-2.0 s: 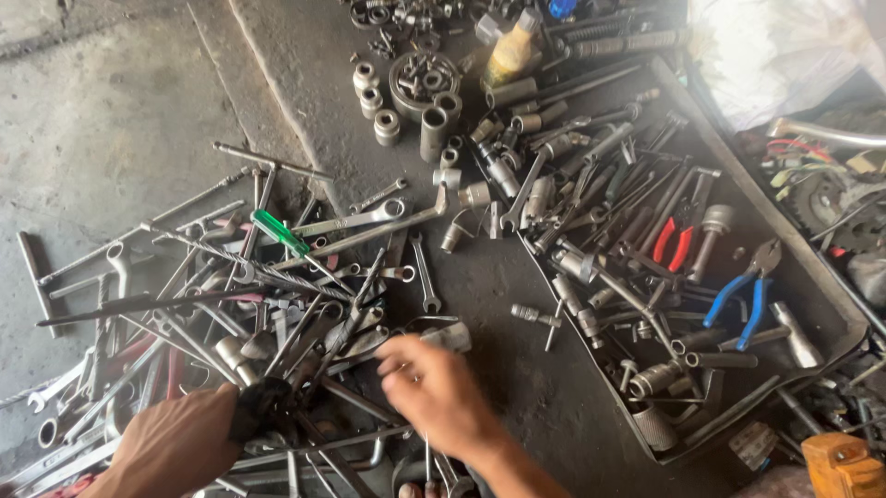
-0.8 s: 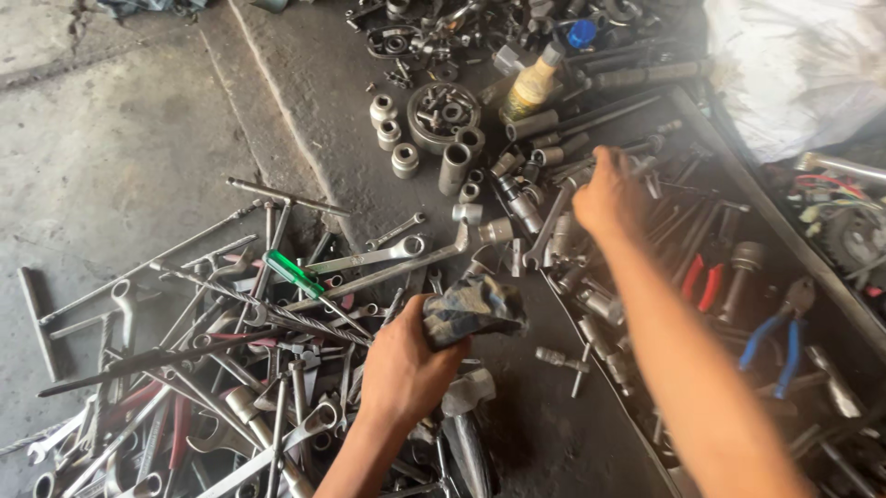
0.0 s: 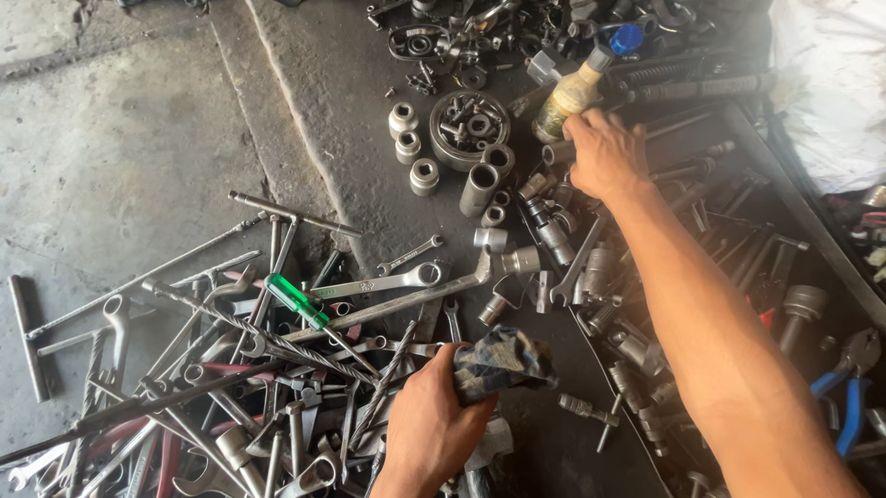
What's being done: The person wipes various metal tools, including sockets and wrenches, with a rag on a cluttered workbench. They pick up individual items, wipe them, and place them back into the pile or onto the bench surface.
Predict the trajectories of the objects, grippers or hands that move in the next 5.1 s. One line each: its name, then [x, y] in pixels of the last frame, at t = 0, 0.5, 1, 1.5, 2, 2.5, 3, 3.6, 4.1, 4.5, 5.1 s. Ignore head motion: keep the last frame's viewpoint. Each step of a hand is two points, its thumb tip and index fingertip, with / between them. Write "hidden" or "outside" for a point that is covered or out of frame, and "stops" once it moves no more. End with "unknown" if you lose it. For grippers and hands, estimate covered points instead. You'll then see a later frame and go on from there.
camouflage rag: [501, 364] [468, 388] [500, 395] [487, 438] [466, 469] [516, 436] [693, 316] [709, 326] [662, 327] [380, 410] [575, 403]
blue-handled pliers: [847, 380] [847, 380] [847, 380] [847, 380] [847, 380] [847, 380] [847, 380] [784, 349] [685, 335] [417, 341] [362, 271]
red-handled pliers: [771, 337] [771, 337] [771, 337] [771, 337] [771, 337] [771, 337] [771, 337] [780, 322] [733, 279] [764, 293] [764, 293]
large socket on extension bar: [800, 314] [800, 314] [800, 314] [800, 314] [800, 314] [800, 314] [800, 314] [818, 299] [788, 263] [838, 302] [838, 302]
deep steel socket: [559, 152] [554, 312] [548, 342] [539, 386] hidden hidden hidden hidden hidden hidden hidden
left hand: [493, 393]/[470, 355] [470, 413]/[449, 367] [489, 426]/[475, 374] [477, 466]/[462, 408] outside/[434, 472] [500, 486]/[483, 431] [678, 317]/[654, 296] [695, 332]/[678, 328] [662, 358]/[642, 335] [385, 455]/[405, 413] [537, 432]/[539, 388]
right hand: [579, 168]/[567, 133] [637, 225]/[618, 202] [631, 192]/[654, 177] [624, 282]/[658, 297] [465, 445]/[464, 422] [752, 346]/[743, 350] [808, 397]/[839, 418] [755, 395]/[764, 384] [680, 390]/[670, 342] [434, 435]/[415, 410] [794, 482]/[817, 479]

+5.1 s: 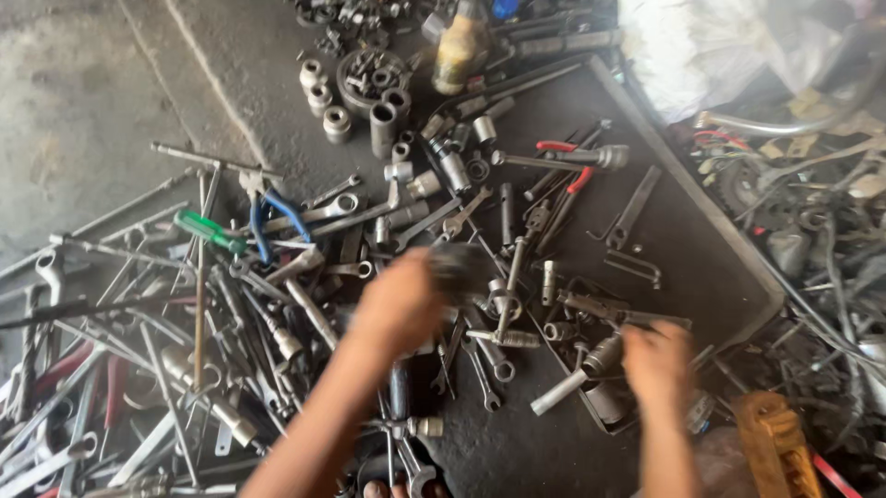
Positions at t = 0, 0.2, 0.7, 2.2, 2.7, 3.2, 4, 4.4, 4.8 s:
camouflage rag: [454, 273] [536, 272] [563, 252] [490, 211] [440, 221] [365, 253] [360, 264] [422, 187] [478, 124]
red-handled pliers: [568, 166] [568, 166] [568, 166] [577, 186] [559, 240] hidden hidden hidden hidden
large socket on extension bar: [598, 156] [598, 156] [598, 156] hidden [536, 146] [460, 180] [321, 241] stops
left hand: [425, 296]/[428, 267] [527, 275]/[514, 250] [555, 260]/[549, 236] [466, 232]/[464, 214] [412, 249]/[409, 209] [338, 280]/[352, 224] [335, 294]/[347, 234] [406, 211]/[402, 183] [465, 150]/[455, 145]
right hand: [627, 327]/[647, 327] [649, 325]/[675, 352] [580, 265]/[594, 275] [589, 163]/[651, 134] [532, 207]/[567, 156] [338, 261]/[341, 231] [491, 125]/[508, 110] [520, 86]/[541, 77] [551, 134]/[586, 109]

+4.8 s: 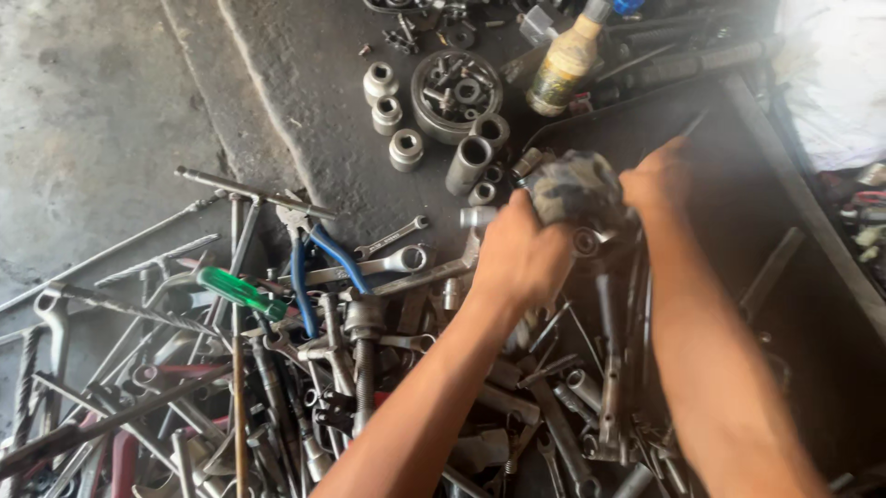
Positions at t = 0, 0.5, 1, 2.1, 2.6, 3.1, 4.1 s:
camouflage rag: [574, 190] [607, 230] [608, 289] [656, 447] outside [638, 464] [577, 399]
left hand: [556, 226]/[537, 209] [607, 260]/[590, 200] [604, 289]/[584, 283] [645, 445]/[604, 398] outside/[640, 452] [604, 443]/[606, 423] [536, 411]/[529, 361]
right hand: [634, 173]/[681, 145] [625, 250]/[641, 279] [603, 286]/[601, 296] [729, 336]/[770, 314] [669, 418]/[687, 411] [652, 441]/[645, 443] outside

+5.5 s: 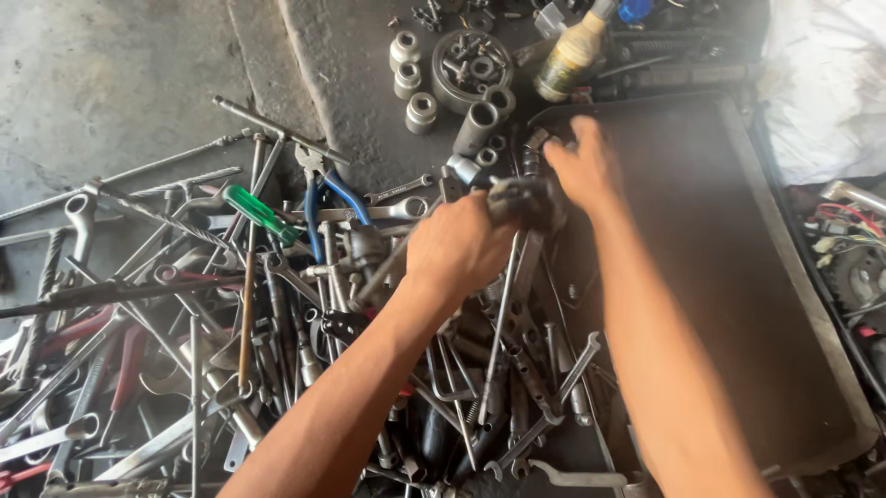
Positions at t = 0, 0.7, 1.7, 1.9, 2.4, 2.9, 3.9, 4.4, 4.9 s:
camouflage rag: [526, 203] [510, 215] [642, 398] [640, 380] [526, 255] [627, 165] [507, 215] [483, 232] [476, 273]
wide grey socket: hidden hidden hidden hidden [479, 380] [438, 329] stops
left hand: [505, 218]/[482, 221] [513, 225]/[484, 239] [617, 395]/[629, 372] [609, 371]/[618, 348] [507, 254]/[499, 236] [593, 175]/[566, 165] [482, 222]/[468, 213] [459, 244]/[458, 236] [452, 269]/[442, 274]
right hand: [546, 143]/[568, 129] [546, 173]/[566, 174] outside/[639, 449] [617, 488]/[632, 452] [481, 359]/[466, 341] [593, 334]/[610, 347] [508, 268]/[513, 263] [527, 126]/[540, 95] [550, 226]/[542, 204]

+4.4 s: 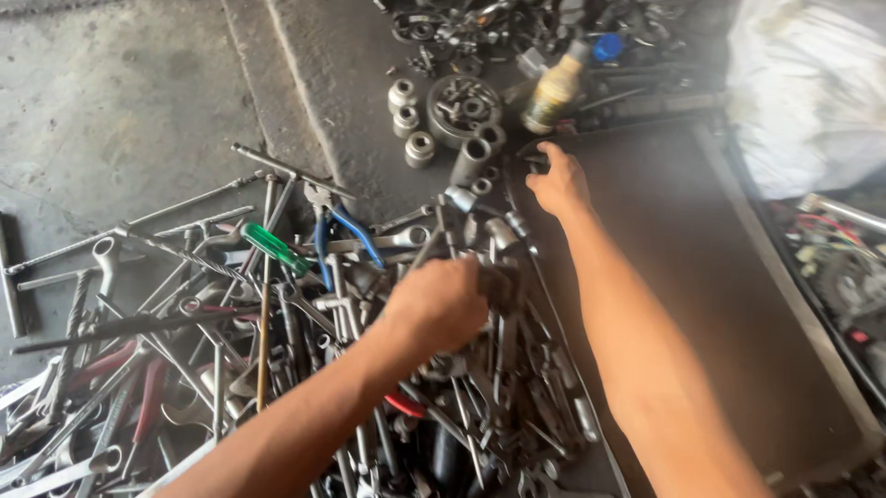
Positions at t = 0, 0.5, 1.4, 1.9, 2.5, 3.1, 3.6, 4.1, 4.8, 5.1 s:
camouflage rag: [491, 288] [487, 324] [557, 383] [478, 361] [430, 339] [509, 334] [569, 237] [578, 226] [637, 268] [662, 250]
left hand: [469, 300]/[468, 290] [464, 321]/[454, 325] [526, 389]/[527, 367] [454, 366]/[451, 350] [442, 343]/[433, 348] [462, 240]/[381, 228] [347, 151]/[279, 105] [535, 216]/[521, 190] [757, 117]/[752, 123] [609, 264]/[609, 234]
right hand: [532, 180]/[544, 152] [556, 279]/[547, 258] outside [571, 464]/[602, 435] [575, 389]/[562, 398] [624, 328]/[649, 268] [863, 213]/[817, 185] [611, 124]/[615, 125] [700, 221]/[638, 215] [709, 239]/[672, 208]

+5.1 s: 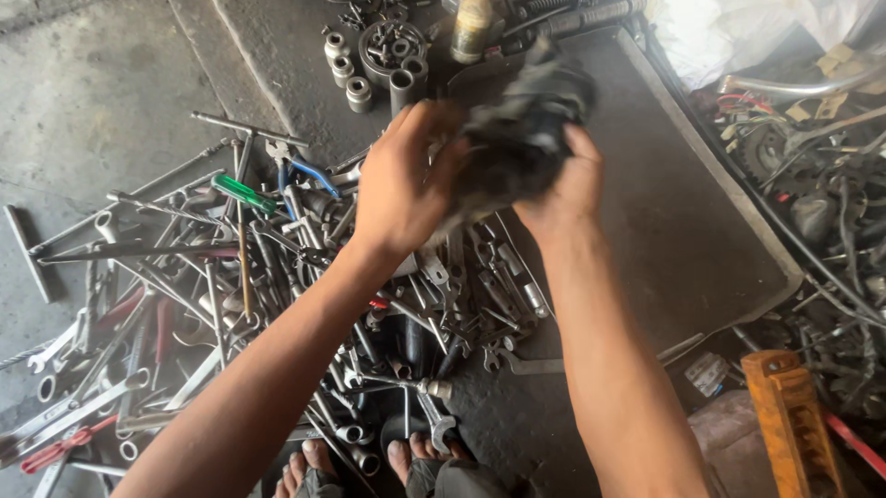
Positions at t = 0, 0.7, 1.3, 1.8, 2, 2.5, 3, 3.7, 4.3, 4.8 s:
camouflage rag: [519, 136] [545, 206] [442, 167] [469, 164] [475, 121] [445, 253] [457, 208] [423, 223] [415, 272] [488, 237]
flat steel wrench: hidden [474, 194] [433, 134] [439, 155] [432, 156] [413, 158] [423, 204] [436, 265] [395, 179] [528, 147]
left hand: [459, 147]/[454, 123] [468, 241]/[454, 238] [418, 114]/[409, 96] [420, 112]/[419, 96] [422, 116]/[432, 101] [400, 80]/[397, 77] [429, 148]/[417, 160] [414, 135]/[421, 141] [376, 120]/[384, 133] [422, 168]/[403, 180]
right hand: [572, 124]/[537, 104] [576, 209]/[556, 184] [441, 166]/[439, 161] [507, 144]/[492, 144] [467, 154]/[472, 136] [448, 247]/[438, 231] [490, 175]/[467, 187] [423, 186]/[411, 189] [430, 267]/[416, 287] [549, 177]/[527, 179]

